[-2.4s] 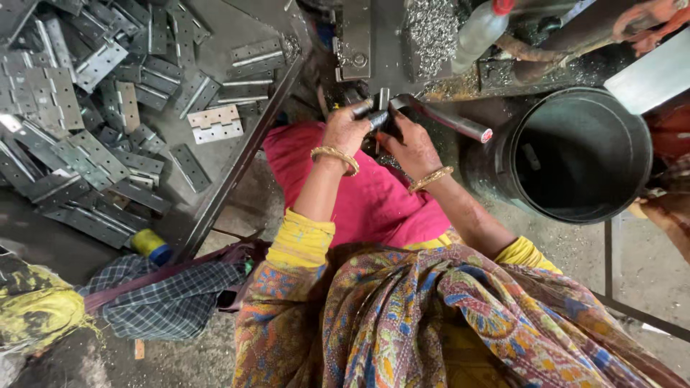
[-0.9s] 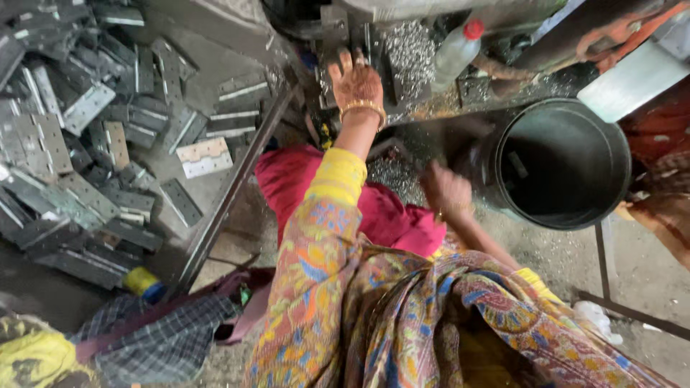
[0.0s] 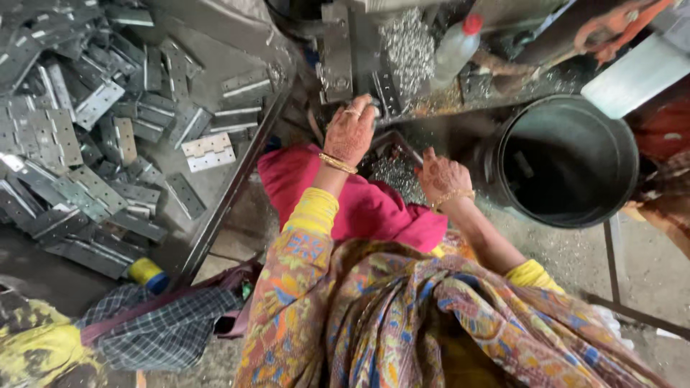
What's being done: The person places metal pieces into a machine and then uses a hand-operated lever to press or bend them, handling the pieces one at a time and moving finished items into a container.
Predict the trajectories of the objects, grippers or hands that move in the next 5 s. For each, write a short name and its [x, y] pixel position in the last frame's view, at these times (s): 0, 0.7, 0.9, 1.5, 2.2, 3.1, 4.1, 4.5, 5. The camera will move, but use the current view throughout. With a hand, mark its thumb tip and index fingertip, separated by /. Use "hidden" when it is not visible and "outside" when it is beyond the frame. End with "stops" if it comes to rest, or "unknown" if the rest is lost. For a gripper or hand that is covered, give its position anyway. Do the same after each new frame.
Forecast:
steel hinge: [386, 94] [359, 69] [361, 61] [369, 69] [368, 68] [367, 51] [373, 40] [373, 40] hidden
steel hinge: [247, 86] [247, 86] [247, 86] [247, 86] [247, 86] [247, 86] [249, 87] [357, 75] [372, 53]
left hand: [373, 110]/[373, 101] [376, 101]/[369, 95] [371, 86]/[364, 69] [376, 100]/[369, 91] [374, 101]/[367, 94] [366, 70]/[362, 69] [242, 99]/[229, 80] [344, 93]/[345, 78] [368, 86]/[364, 59]
right hand: [418, 170]/[430, 156] [425, 173]/[429, 157] [417, 179]/[427, 170] [421, 181]/[433, 175] [413, 178]/[426, 174] [418, 185]/[433, 184] [421, 181]/[432, 175] [420, 182]/[430, 172] [433, 171]/[442, 161]

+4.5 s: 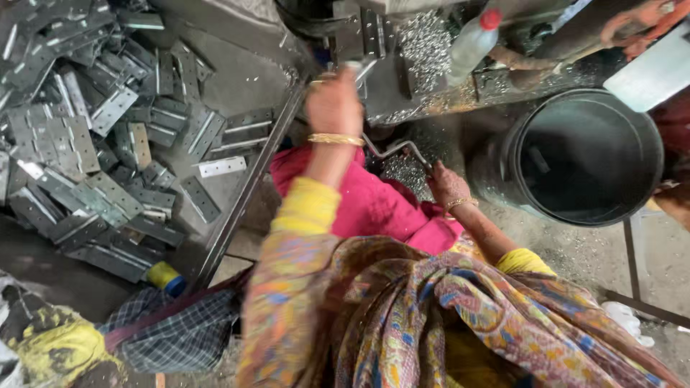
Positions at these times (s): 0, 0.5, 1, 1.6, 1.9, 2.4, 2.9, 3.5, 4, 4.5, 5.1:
bent metal crank lever: [410, 145] [418, 134] [415, 149] [415, 147] [413, 146] [417, 147] [415, 132] [416, 128] [407, 144] [410, 147] [409, 153]
steel hinge: [361, 73] [375, 51] [374, 60] [373, 52] [377, 47] [376, 43] hidden hidden hidden hidden hidden
left hand: [349, 92]/[350, 77] [373, 84]/[369, 58] [390, 90]/[380, 92] [383, 96]/[377, 93] [383, 87]/[378, 83] [378, 75]/[375, 67] [396, 128]/[381, 102] [384, 118]/[378, 104] [377, 95]/[372, 92] [378, 85]/[374, 80] [382, 77]/[380, 71]
right hand: [427, 178]/[438, 168] [440, 166]/[449, 157] [431, 177]/[443, 171] [445, 175]/[449, 167] [435, 185]/[447, 177] [439, 188]/[452, 179] [441, 147]/[445, 136] [442, 147]/[441, 128] [439, 183]/[446, 165] [436, 180]/[446, 166] [432, 187]/[443, 182]

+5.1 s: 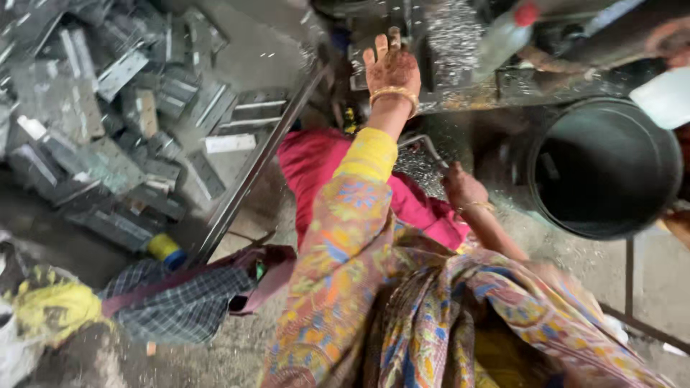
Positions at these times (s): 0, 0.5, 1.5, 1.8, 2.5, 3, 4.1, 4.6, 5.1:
bent metal crank lever: [426, 141] [423, 136] [423, 130] [503, 143] [503, 143] [452, 132] [432, 142] [428, 140] [450, 136]
steel hinge: [260, 103] [259, 89] [228, 85] [374, 113] [408, 109] [402, 49] [406, 41] [398, 24] hidden
steel hinge: hidden hidden [254, 69] [276, 81] stops
left hand: [406, 58]/[403, 51] [252, 91]/[237, 64] [249, 93]/[245, 82] [353, 117]/[349, 89] [386, 100]/[375, 88] [408, 98]/[400, 97] [401, 71]/[397, 65] [401, 56]/[397, 51] [411, 109]/[409, 101]
right hand: [443, 178]/[455, 174] [451, 169]/[461, 174] [446, 164]/[453, 155] [404, 156]/[421, 111] [421, 114]/[410, 105] [465, 162]/[471, 137] [449, 177]/[462, 171] [444, 184]/[458, 176] [449, 159]/[462, 151]

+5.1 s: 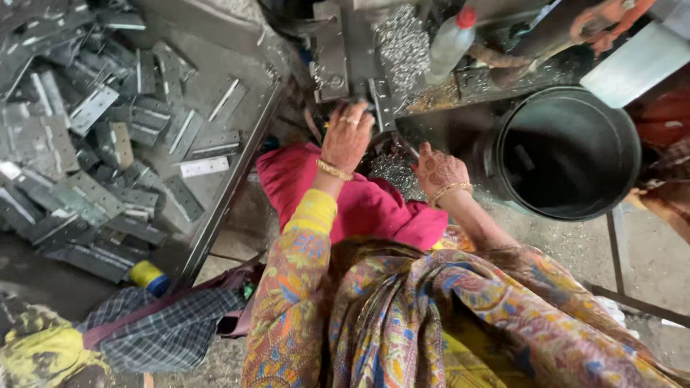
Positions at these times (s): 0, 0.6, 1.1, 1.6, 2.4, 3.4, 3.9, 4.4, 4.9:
bent metal crank lever: [403, 142] [400, 141] [394, 139] [390, 151] [400, 155] [404, 144] stops
steel hinge: [225, 101] [225, 101] [225, 101] [225, 101] [224, 108] [356, 62] [362, 57] [354, 41] [354, 26]
left hand: [372, 122]/[370, 115] [363, 108]/[358, 101] [364, 85]/[359, 87] [361, 95]/[354, 82] [235, 120]/[215, 99] [369, 100]/[363, 94] [367, 96]/[360, 89] [365, 85]/[361, 76] [365, 73]/[362, 67]
right hand: [415, 165]/[426, 157] [425, 165]/[431, 158] [424, 181]/[432, 173] [409, 185]/[421, 174] [420, 183]/[432, 174] [431, 172]/[438, 164] [420, 182]/[431, 172] [425, 181]/[436, 171] [426, 186]/[435, 174]

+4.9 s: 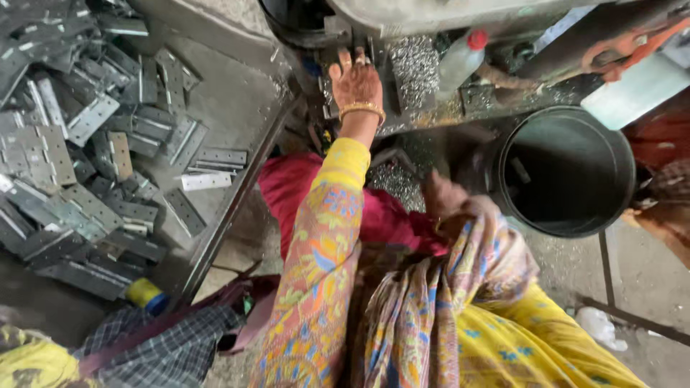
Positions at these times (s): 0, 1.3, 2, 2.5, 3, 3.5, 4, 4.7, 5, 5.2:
bent metal crank lever: [401, 156] [431, 142] [418, 158] [407, 156] [407, 151] [413, 142] [406, 146] [404, 148] [399, 150] [419, 166]
steel hinge: [185, 143] [185, 143] [185, 143] [185, 143] [185, 143] [185, 143] [185, 143] [212, 128] [340, 96] [382, 104]
left hand: [367, 84]/[364, 78] [372, 117]/[368, 110] [376, 104]/[373, 102] [379, 94]/[374, 90] [369, 89]/[362, 72] [371, 76]/[364, 66] [252, 106]/[251, 106] [220, 133]/[207, 114] [341, 87]/[335, 78] [392, 115]/[380, 95]
right hand: [423, 197]/[433, 185] [512, 201]/[539, 172] [438, 184]/[450, 165] [434, 193]/[443, 181] [436, 189]/[445, 183] [446, 178]/[454, 171] [439, 190]/[444, 182] [432, 190]/[441, 180] [431, 191]/[438, 183] [437, 191]/[444, 178]

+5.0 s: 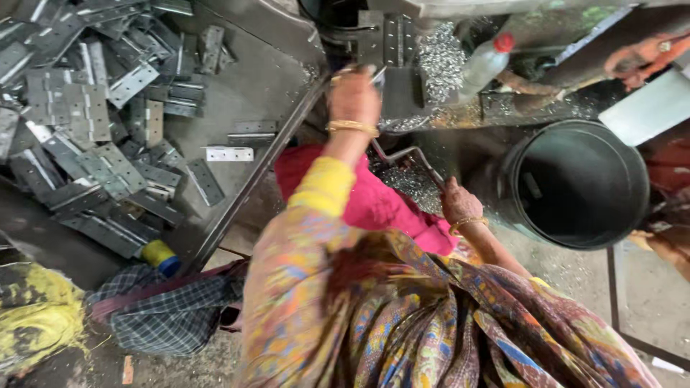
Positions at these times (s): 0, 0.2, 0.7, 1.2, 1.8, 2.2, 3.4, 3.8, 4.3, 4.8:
bent metal crank lever: [416, 152] [435, 170] [421, 160] [423, 154] [422, 161] [423, 158] [425, 154] [424, 160] [421, 162] [422, 157]
steel hinge: [372, 78] [409, 93] [401, 74] [399, 55] [403, 46] [407, 44] hidden hidden hidden hidden
left hand: [370, 80]/[365, 70] [415, 114]/[406, 93] [397, 100]/[393, 87] [396, 97]/[393, 90] [399, 85]/[397, 76] [402, 81]/[399, 72] [400, 122]/[396, 113] [406, 104]/[400, 101] [400, 102]/[396, 95] [403, 86]/[398, 76]
right hand: [443, 196]/[451, 189] [449, 195]/[458, 184] [444, 188]/[453, 180] [450, 194]/[456, 181] [442, 198]/[454, 191] [444, 191]/[453, 183] [447, 184]/[455, 171] [440, 200]/[450, 191] [444, 197]/[456, 190] [445, 195]/[457, 190]

